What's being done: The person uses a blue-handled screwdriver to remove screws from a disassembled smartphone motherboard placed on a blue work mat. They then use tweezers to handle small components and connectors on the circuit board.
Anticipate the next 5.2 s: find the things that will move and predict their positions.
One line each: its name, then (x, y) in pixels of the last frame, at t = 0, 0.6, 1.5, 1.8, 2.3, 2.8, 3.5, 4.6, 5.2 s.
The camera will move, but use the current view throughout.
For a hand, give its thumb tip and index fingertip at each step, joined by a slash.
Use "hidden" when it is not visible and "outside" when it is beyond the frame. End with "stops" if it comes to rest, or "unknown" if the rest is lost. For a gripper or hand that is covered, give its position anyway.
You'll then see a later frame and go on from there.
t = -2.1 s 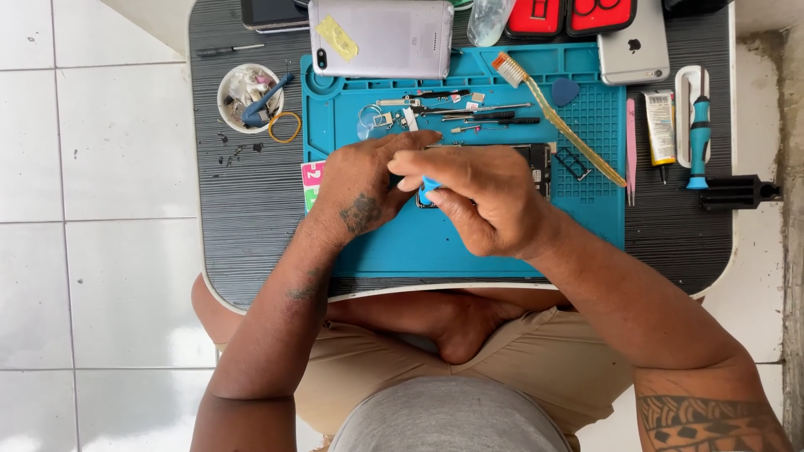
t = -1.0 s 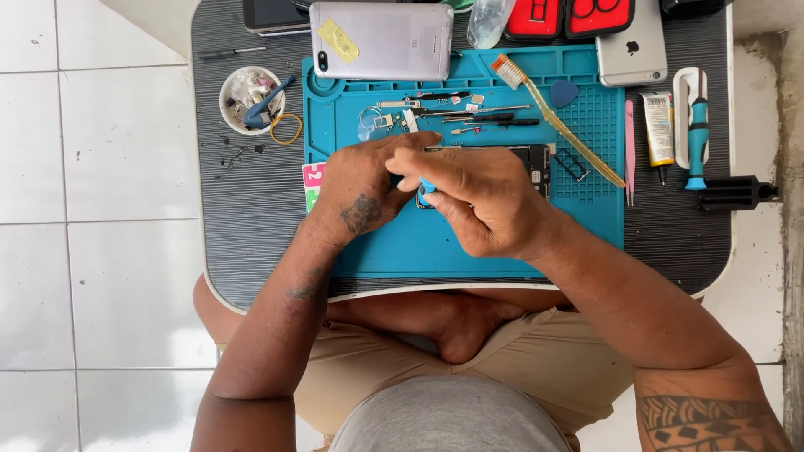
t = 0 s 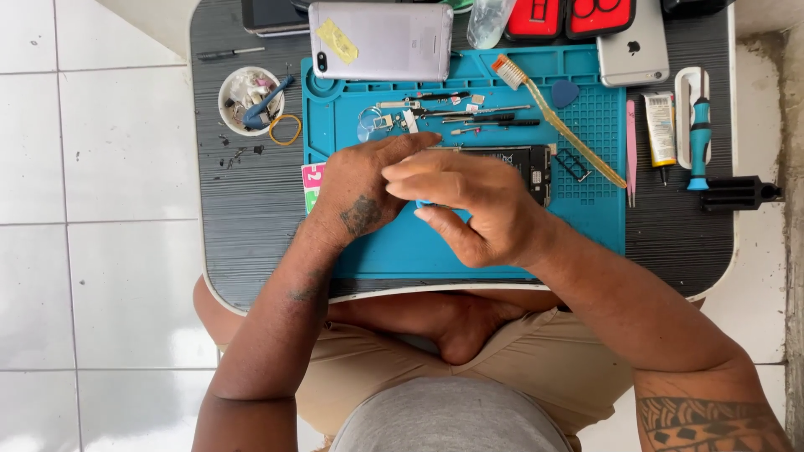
blue-handled screwdriver: (425, 201) (425, 201) (436, 178) (436, 183) (452, 166) (591, 61) (636, 45) (490, 105) (482, 105)
left hand: (417, 175)/(436, 133) (418, 173)/(432, 130) (423, 173)/(430, 139) (426, 176)/(429, 150) (421, 181)/(434, 137) (423, 178)/(433, 140) (423, 172)/(427, 149) (421, 162)/(408, 122) (399, 144)/(413, 136)
right hand: (421, 203)/(397, 189) (420, 203)/(396, 191) (430, 183)/(411, 149) (432, 181)/(413, 150) (449, 165)/(444, 114) (610, 40)/outside (675, 21)/outside (508, 87)/(516, 45) (499, 82)/(511, 45)

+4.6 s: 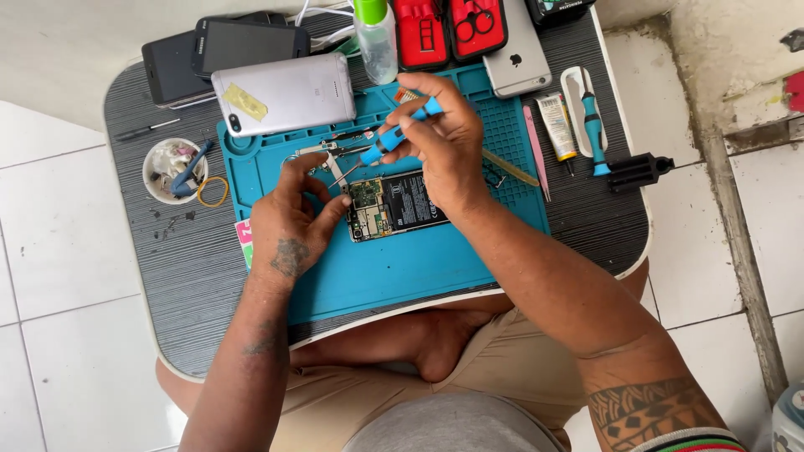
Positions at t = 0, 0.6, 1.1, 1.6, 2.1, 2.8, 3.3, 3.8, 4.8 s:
blue-handled screwdriver: (392, 138) (387, 138) (385, 141) (379, 140) (377, 140) (372, 143) (388, 135) (387, 143) (364, 165)
left hand: (347, 199)/(326, 165) (324, 186)/(337, 176) (327, 187)/(336, 192) (333, 189)/(337, 199) (327, 195)/(340, 196) (324, 195)/(339, 194) (328, 191)/(336, 187) (340, 191)/(336, 190) (329, 193)/(332, 192)
right hand: (403, 120)/(401, 82) (397, 116)/(399, 82) (396, 114)/(399, 80) (394, 115)/(399, 77) (396, 117)/(400, 78) (398, 114)/(400, 83) (420, 102)/(414, 86) (409, 108)/(399, 102) (376, 136)/(369, 135)

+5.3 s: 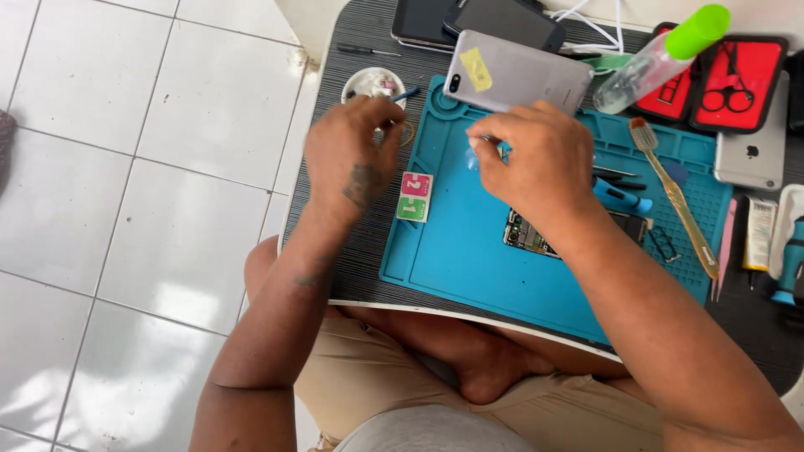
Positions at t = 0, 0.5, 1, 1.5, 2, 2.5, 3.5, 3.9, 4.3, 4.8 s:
blue-handled screwdriver: (613, 196) (613, 196) (613, 196) (613, 196) (613, 196) (613, 196) (613, 196) (619, 171) (627, 175) (625, 173)
small metal phone component: hidden hidden hidden hidden hidden (400, 100) (561, 138) stops
dark blue plastic pry tool: (402, 97) (377, 100) (380, 97) (373, 97) (375, 101) (388, 86) (416, 89) stops
left hand: (400, 128)/(402, 122) (369, 109)/(372, 109) (361, 118)/(380, 113) (363, 113)/(361, 100) (372, 113)/(366, 96) (374, 99)/(382, 77) (554, 141)/(553, 144) (548, 133)/(548, 138) (554, 132)/(548, 146) (553, 134)/(547, 148)
right hand: (483, 140)/(476, 136) (398, 100)/(393, 97) (387, 115)/(396, 108) (386, 111)/(399, 110) (390, 107)/(394, 108) (403, 98)/(411, 117) (621, 132)/(613, 140) (611, 176)/(607, 157) (617, 183)/(610, 158) (610, 187)/(613, 168)

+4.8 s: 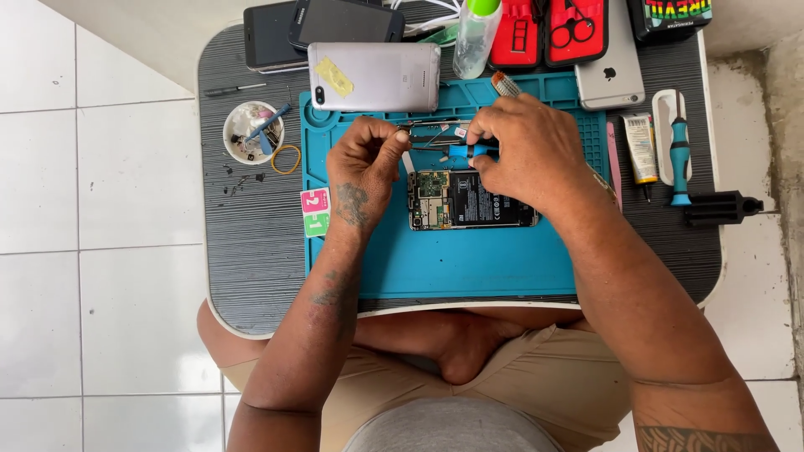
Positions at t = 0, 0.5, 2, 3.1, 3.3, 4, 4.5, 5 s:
blue-handled screwdriver: (475, 151) (471, 142) (475, 141) (497, 112) (504, 110) (504, 114) (479, 163) (455, 186)
small metal phone component: (407, 129) (405, 132) (408, 135) (419, 141) (425, 138) (429, 146) hidden hidden
left hand: (402, 131)/(402, 145) (396, 129)/(397, 143) (399, 136)/(401, 133) (410, 140)/(414, 136) (403, 135)/(418, 118) (419, 147)/(427, 136) (400, 142)/(404, 133) (414, 166)/(411, 151)
right hand: (482, 163)/(477, 146) (479, 151)/(474, 135) (471, 147)/(459, 131) (524, 101)/(524, 69) (528, 98)/(532, 64) (526, 100)/(529, 66) (478, 154)/(474, 110) (452, 183)/(444, 143)

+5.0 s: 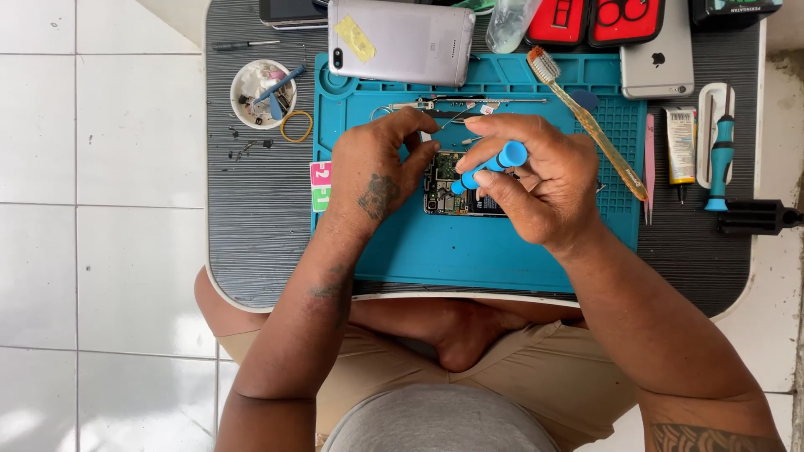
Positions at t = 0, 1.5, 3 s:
blue-handled screwdriver: (486, 171) (461, 184) (454, 184)
left hand: (436, 145)/(434, 129) (433, 162)/(431, 146) (434, 162)/(431, 145)
right hand: (481, 168)/(477, 122) (452, 190)/(449, 143) (458, 184)/(441, 158)

